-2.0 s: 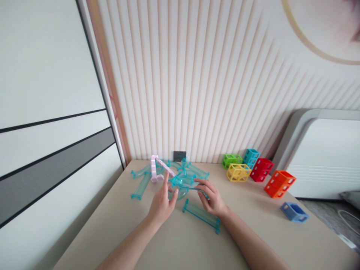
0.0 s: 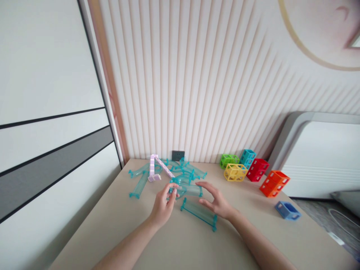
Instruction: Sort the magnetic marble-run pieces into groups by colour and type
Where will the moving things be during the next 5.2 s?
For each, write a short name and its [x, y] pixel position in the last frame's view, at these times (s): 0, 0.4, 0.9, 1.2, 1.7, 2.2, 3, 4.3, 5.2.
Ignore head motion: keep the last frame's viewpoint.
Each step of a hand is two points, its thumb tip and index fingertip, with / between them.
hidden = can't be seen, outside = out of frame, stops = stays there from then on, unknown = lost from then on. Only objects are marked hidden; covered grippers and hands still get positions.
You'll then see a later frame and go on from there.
straight translucent teal track: [199, 214] [199, 214] [199, 214] [200, 214] [200, 209] [197, 203] [192, 207] stops
straight translucent teal track: [187, 189] [197, 184] [204, 177] [204, 177] [204, 178] [204, 180] [199, 184] [195, 201] [193, 203]
left hand: [177, 189]/[179, 188] [181, 199]/[179, 179] [183, 215]/[192, 206] [181, 211]/[190, 207] [184, 214]/[191, 198] [185, 203]/[186, 205] [180, 192]/[180, 198] [183, 207]/[183, 193] [179, 212]/[178, 199]
right hand: [200, 199]/[196, 184] [209, 191]/[207, 181] [215, 186]/[216, 176] [214, 187]/[215, 177] [215, 187]/[216, 177] [216, 186]/[215, 176] [212, 192]/[211, 182] [211, 211]/[206, 192] [209, 213]/[205, 198]

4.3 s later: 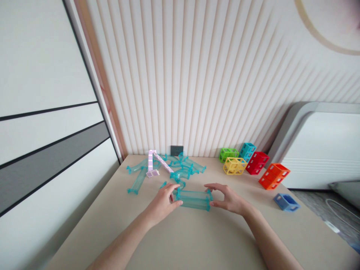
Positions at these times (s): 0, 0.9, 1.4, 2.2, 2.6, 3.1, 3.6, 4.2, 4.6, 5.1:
straight translucent teal track: [195, 165] [195, 165] [195, 165] [196, 166] [203, 164] [195, 182] [193, 195] stops
left hand: [181, 201]/[181, 187] [178, 206]/[177, 194] [178, 206]/[176, 196] [179, 207]/[178, 196] [179, 207]/[177, 197] [179, 208]/[178, 196] [179, 207]/[178, 196] [182, 204]/[178, 196] [182, 204]/[176, 197] [182, 203]/[178, 192]
right hand: [210, 204]/[205, 186] [208, 206]/[204, 192] [207, 206]/[203, 193] [203, 173]/[203, 169] [210, 170]/[209, 169] [211, 188]/[209, 185] [209, 202]/[205, 192] [206, 201]/[204, 189] stops

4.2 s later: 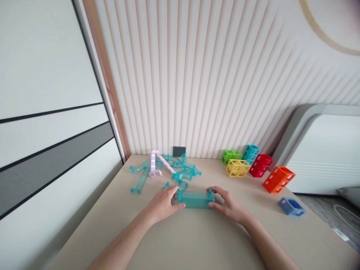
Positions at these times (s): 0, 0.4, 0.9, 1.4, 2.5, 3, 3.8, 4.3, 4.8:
left hand: [184, 204]/[180, 197] [184, 205]/[179, 197] [184, 204]/[181, 193] [182, 209]/[178, 199] [180, 209]/[177, 200] [180, 210]/[177, 201] [180, 209]/[176, 202] [180, 209]/[176, 201] [175, 211]/[177, 197]
right hand: [209, 203]/[206, 191] [210, 205]/[207, 191] [209, 205]/[207, 193] [210, 210]/[207, 195] [210, 210]/[206, 196] [209, 210]/[206, 197] [210, 186]/[203, 177] [205, 181]/[201, 172] [205, 181]/[201, 172]

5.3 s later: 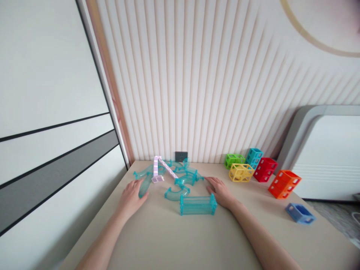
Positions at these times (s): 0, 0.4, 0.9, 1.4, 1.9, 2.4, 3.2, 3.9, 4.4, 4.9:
straight translucent teal track: [145, 185] [144, 184] [136, 173] [182, 178] [196, 185] [200, 194] [198, 197] stops
left hand: [145, 190]/[144, 180] [139, 190]/[140, 186] [135, 181]/[134, 175] [173, 181]/[177, 171] [182, 192]/[186, 183] [185, 202]/[188, 189] [186, 205]/[189, 195] [183, 205]/[185, 189] [183, 205]/[186, 189] [182, 209]/[184, 185]
right hand: [208, 187]/[203, 178] [209, 187]/[204, 178] [208, 187]/[204, 178] [214, 179]/[209, 175] [215, 191]/[212, 175] [215, 201]/[212, 187] [215, 203]/[211, 187] [214, 207]/[209, 192] [214, 206]/[210, 193] [213, 215]/[207, 195]

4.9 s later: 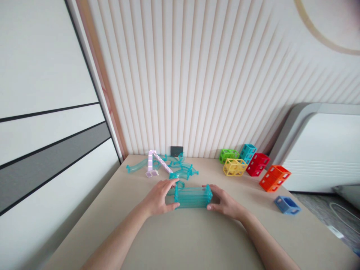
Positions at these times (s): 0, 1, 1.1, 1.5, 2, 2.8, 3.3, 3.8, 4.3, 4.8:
straight translucent teal track: [192, 204] [193, 203] [193, 203] [193, 203] [194, 202] [215, 191] [219, 185] stops
straight translucent teal track: [192, 200] [193, 200] [193, 199] [193, 199] [194, 198] [215, 188] [220, 182] stops
straight translucent teal track: [192, 197] [192, 196] [193, 196] [193, 195] [194, 194] [215, 184] [220, 179] stops
straight translucent teal track: [192, 192] [192, 191] [193, 191] [193, 191] [194, 190] [216, 180] [221, 176] stops
right hand: [207, 208]/[201, 189] [206, 207]/[202, 194] [206, 209]/[202, 195] [207, 209]/[202, 194] [208, 206]/[204, 193] [225, 195]/[223, 188] [228, 191]/[234, 177] [209, 212]/[214, 197] [205, 200]/[212, 188] [204, 196]/[212, 184]

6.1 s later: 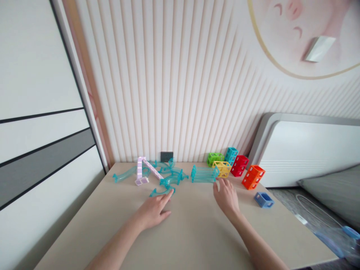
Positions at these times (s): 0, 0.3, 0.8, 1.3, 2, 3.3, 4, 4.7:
straight translucent teal track: [204, 179] [204, 179] [204, 179] [204, 179] [204, 179] [202, 180] [204, 181] [200, 198]
straight translucent teal track: [204, 176] [204, 176] [204, 176] [204, 177] [204, 176] [203, 177] [204, 179] [200, 195]
straight translucent teal track: [205, 174] [205, 174] [205, 174] [205, 174] [204, 174] [203, 174] [204, 177] [200, 192]
straight translucent teal track: [205, 171] [205, 171] [205, 171] [205, 171] [205, 171] [225, 177] [207, 175] [202, 185]
left hand: [167, 212]/[174, 190] [167, 211]/[175, 190] [167, 211]/[175, 190] [193, 182]/[194, 169] [196, 177]/[196, 168] [194, 175]/[194, 168] [200, 184]/[200, 176] [190, 201]/[193, 190]
right hand: [216, 183]/[215, 178] [226, 174]/[221, 164] [225, 173]/[222, 163] [217, 174]/[218, 168] [220, 170]/[216, 168] [223, 169]/[221, 168] [219, 172]/[216, 172] [218, 182]/[215, 181]

